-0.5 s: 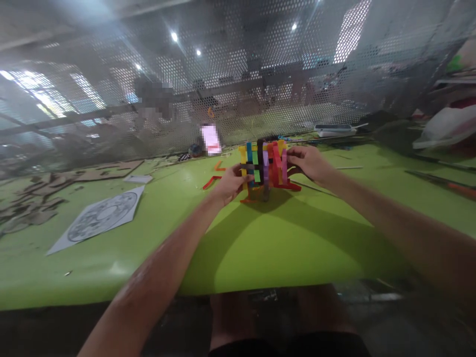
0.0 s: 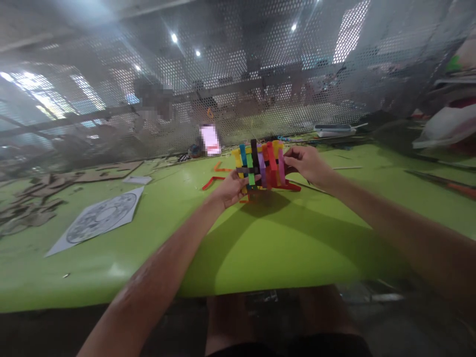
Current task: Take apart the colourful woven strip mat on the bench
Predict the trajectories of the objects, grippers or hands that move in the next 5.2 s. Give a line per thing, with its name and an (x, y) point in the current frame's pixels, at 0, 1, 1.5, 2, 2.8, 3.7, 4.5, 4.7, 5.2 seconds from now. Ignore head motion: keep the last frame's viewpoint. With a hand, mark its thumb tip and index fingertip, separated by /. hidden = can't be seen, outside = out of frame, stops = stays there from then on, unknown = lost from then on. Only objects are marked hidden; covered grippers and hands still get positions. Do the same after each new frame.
colourful woven strip mat: (260, 165) (246, 157) (240, 155) (257, 166) (258, 175) (253, 181) (256, 180) stops
long black strip: (265, 167) (295, 148) (276, 166) hidden hidden hidden hidden hidden hidden
long yellow strip: (259, 149) (242, 140) (233, 140) hidden hidden hidden hidden hidden hidden
folded yellow strip: (239, 162) (225, 160) (219, 158) (238, 173) (240, 190) (236, 191) (238, 194) (238, 194) (237, 188)
folded blue strip: (244, 161) (230, 157) (222, 154) (241, 164) (242, 173) stops
folded purple strip: (262, 169) (247, 159) (240, 154) (258, 167) hidden hidden hidden hidden (259, 177)
folded pink strip: (281, 169) (266, 155) (260, 154) hidden hidden hidden hidden hidden hidden
folded red strip: (271, 166) (256, 153) hidden hidden hidden hidden hidden hidden hidden
folded black strip: (255, 161) (238, 150) (231, 148) (252, 161) (253, 173) hidden hidden (247, 181) (253, 181)
folded green strip: (251, 169) (236, 159) (227, 152) (248, 165) (248, 179) hidden hidden hidden (249, 185)
left hand: (256, 176)/(253, 169) (243, 164)/(241, 161) (234, 158)/(235, 154) (243, 153)/(253, 160) (256, 168)/(253, 163) (243, 188)/(243, 168) (245, 183)/(245, 179) (248, 181)/(249, 175) (243, 171)/(239, 163)
right hand: (276, 158)/(283, 162) (320, 138)/(323, 137) (293, 159)/(292, 160) (273, 166)/(269, 164) (275, 176)/(275, 165) (267, 181)/(268, 173) (273, 175)/(277, 173) (270, 177)/(269, 175) (274, 167)/(281, 169)

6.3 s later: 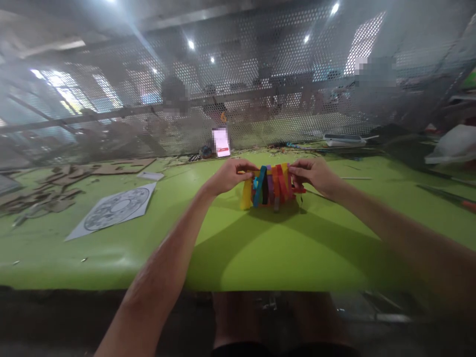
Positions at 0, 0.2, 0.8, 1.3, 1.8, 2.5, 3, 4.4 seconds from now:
colourful woven strip mat: (268, 184) (268, 186) (274, 186) (274, 182) (273, 183) (274, 186) (281, 192) (288, 196)
long yellow strip: hidden hidden (272, 169) (271, 166) (275, 166) (271, 171) (263, 165) (292, 141)
folded yellow strip: (246, 193) (246, 196) (251, 192) (253, 188) (248, 187) (249, 187) (238, 175) (240, 178)
folded blue strip: (259, 186) (257, 188) (260, 184) (262, 184) (266, 183) (264, 187) (271, 188) (282, 180)
folded purple strip: (269, 183) (268, 185) hidden hidden hidden hidden hidden (285, 197)
folded pink strip: hidden hidden hidden (297, 179) (299, 186) (300, 190) (303, 202) (308, 201)
left hand: (255, 176)/(257, 173) (256, 179)/(258, 174) (258, 172)/(259, 169) (262, 169)/(253, 175) (260, 170)/(260, 168) (258, 170)/(257, 169) (246, 161)/(244, 159) (241, 168)/(244, 171)
right hand: (286, 170)/(289, 175) (284, 173)/(283, 173) (281, 169)/(301, 177) (289, 167)/(300, 169) (291, 164)/(293, 164) (287, 170)/(283, 163) (285, 174)/(278, 173) (301, 150)/(301, 158)

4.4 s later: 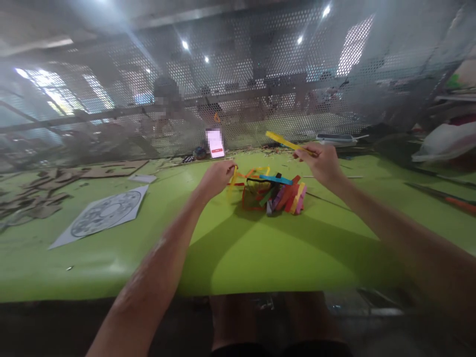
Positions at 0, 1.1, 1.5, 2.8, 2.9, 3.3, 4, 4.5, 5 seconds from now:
colourful woven strip mat: (281, 195) (272, 187) (269, 175) (245, 159) (249, 160) (268, 176) (245, 164) (248, 169) (241, 168)
long yellow strip: (284, 141) (268, 169) stops
folded yellow strip: (234, 178) hidden hidden (218, 191) stops
folded blue strip: (275, 179) (273, 171) (280, 160) (294, 175) stops
folded purple strip: (278, 196) (272, 178) (269, 169) (309, 192) stops
folded orange strip: hidden hidden hidden (256, 155) (263, 159) (277, 176) (281, 154) (284, 159) (292, 168)
folded pink strip: (301, 200) hidden hidden (261, 142) (270, 140) (299, 155) (267, 130) (279, 145) (271, 146)
folded red strip: hidden hidden hidden (252, 163) (257, 167) (279, 184) (257, 162) (264, 170) (257, 176)
folded black strip: hidden hidden hidden (248, 168) (258, 169) (268, 187) (245, 170) (246, 177) (239, 173)
folded green strip: hidden (250, 181) hidden (223, 152) (227, 153) (247, 162) (228, 163) (228, 165) (225, 160)
long red strip: hidden hidden hidden (234, 152) (239, 152) (259, 165) (237, 155) (241, 158) (237, 156)
left hand: (234, 168)/(237, 171) (254, 187)/(257, 178) (236, 170)/(238, 163) (221, 144)/(217, 146) (226, 145)/(224, 147) (245, 156)/(241, 155) (226, 153)/(222, 156) (230, 153)/(226, 155) (226, 152)/(222, 153)
right hand: (293, 150)/(294, 157) (284, 174)/(282, 176) (286, 165)/(288, 167) (284, 177)/(272, 165) (277, 177)/(270, 158) (276, 171)/(278, 174) (297, 159)/(297, 161) (298, 162)/(298, 168) (289, 169)/(292, 175)

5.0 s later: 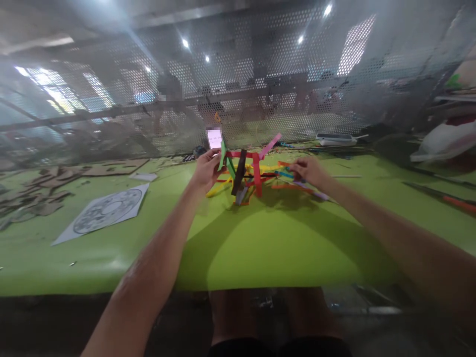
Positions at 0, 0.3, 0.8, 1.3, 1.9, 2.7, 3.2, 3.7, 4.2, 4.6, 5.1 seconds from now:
colourful woven strip mat: (241, 167) (257, 178) (262, 171) (261, 173) (240, 159) (259, 179) (255, 177) (258, 180) (254, 177) (254, 181) (257, 180)
folded orange strip: (292, 167) (290, 177) (288, 200) stops
folded pink strip: (271, 145) (286, 162) (293, 156) (297, 157) (309, 151) (288, 169) (271, 184) stops
folded red strip: (257, 175) (269, 187) (277, 174) (280, 178) (253, 159) (269, 180) (281, 164) (277, 178) (276, 167) (270, 187) (275, 177)
folded black strip: (239, 172) (255, 185) (267, 168) (265, 175) (244, 165) (257, 181) (254, 180) (258, 182) (255, 178) (254, 182) (262, 180)
folded green strip: (225, 159) (243, 171) (245, 175) (243, 176) (226, 162) (248, 181) (243, 179) (247, 181) (241, 179) (242, 183) (246, 180)
long red strip: (237, 155) (252, 167) (255, 168) (254, 167) (235, 151) (257, 174) (255, 173) (255, 175) (250, 174) (251, 176) (255, 175)
left hand: (226, 151)/(223, 152) (241, 161)/(236, 160) (247, 168)/(244, 168) (245, 167)/(242, 167) (226, 153)/(222, 154) (251, 173)/(248, 172) (246, 171)/(242, 172) (247, 173)/(245, 175) (241, 173)/(236, 176) (243, 176)/(239, 177) (246, 171)/(244, 171)
right hand: (289, 168)/(292, 174) (286, 166)/(278, 162) (301, 148)/(300, 153) (300, 150)/(300, 155) (315, 143)/(316, 145) (277, 168)/(280, 168) (306, 141)/(308, 145) (282, 180)/(272, 178) (286, 168)/(285, 161) (286, 184)/(280, 177) (279, 179)/(275, 174)

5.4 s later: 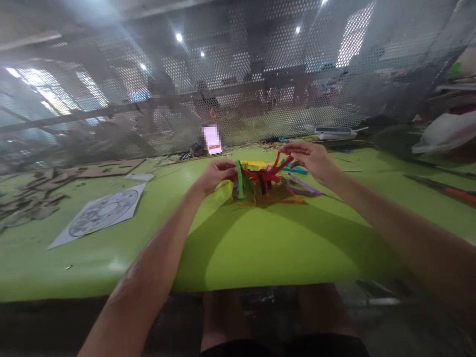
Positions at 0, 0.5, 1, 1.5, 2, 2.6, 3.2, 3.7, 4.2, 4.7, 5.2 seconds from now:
colourful woven strip mat: (254, 178) (249, 177) (250, 177) (257, 180) (250, 179) (240, 178) (240, 177) (261, 182) (266, 179) hidden hidden
folded red strip: (280, 166) (302, 138) (284, 168) hidden hidden (280, 184) (280, 184) hidden hidden hidden hidden
folded black strip: (262, 182) (256, 178) (256, 180) (265, 191) (279, 167) (290, 150) (269, 171) hidden hidden hidden hidden
folded green strip: (239, 179) (238, 176) (239, 177) (251, 181) (242, 180) (233, 180) (232, 173) (260, 183) (270, 181) (276, 174) (279, 174)
long red strip: (251, 175) (250, 171) (250, 172) (261, 178) (255, 178) (249, 174) (247, 183) (269, 185) (259, 179) (252, 170) (245, 166)
left hand: (241, 170)/(239, 171) (238, 168)/(236, 169) (240, 169)/(237, 169) (250, 174)/(248, 174) (242, 174)/(240, 175) (237, 166)/(231, 172) (237, 160)/(232, 172) (263, 168)/(251, 174) (264, 172)/(254, 171) (253, 171)/(246, 165) (243, 160)/(237, 156)
right hand: (286, 156)/(285, 149) (294, 151)/(299, 148) (286, 159)/(284, 159) (269, 183)/(268, 180) (284, 161)/(286, 161) (293, 143)/(299, 145) (282, 167)/(282, 165) (260, 178)/(260, 181) (266, 177)/(266, 178) (272, 169)/(274, 170) (270, 171)/(275, 170)

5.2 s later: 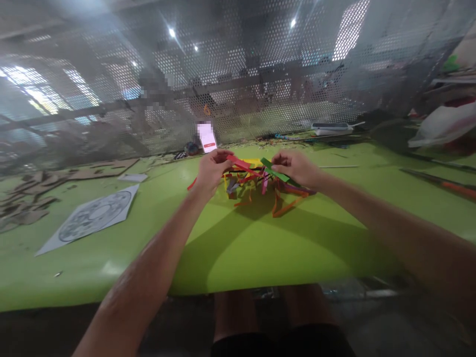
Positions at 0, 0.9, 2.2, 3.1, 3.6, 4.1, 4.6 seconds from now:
folded green strip: (275, 172) (277, 164) (272, 167) (268, 177) (271, 169) (260, 174) (257, 169)
long red strip: (241, 164) (268, 188) (269, 184) (257, 178) (286, 185) (273, 201) (252, 201)
left hand: (238, 158)/(232, 154) (257, 184)/(246, 192) (253, 174)/(251, 171) (259, 172)/(258, 170) (260, 165)/(262, 171) (264, 180)/(262, 174) (259, 177)/(255, 174)
right hand: (266, 168)/(271, 167) (269, 162)/(277, 162) (268, 163)/(270, 163) (267, 175)/(262, 174) (267, 169)/(262, 174) (266, 175)/(255, 177) (267, 170)/(258, 170)

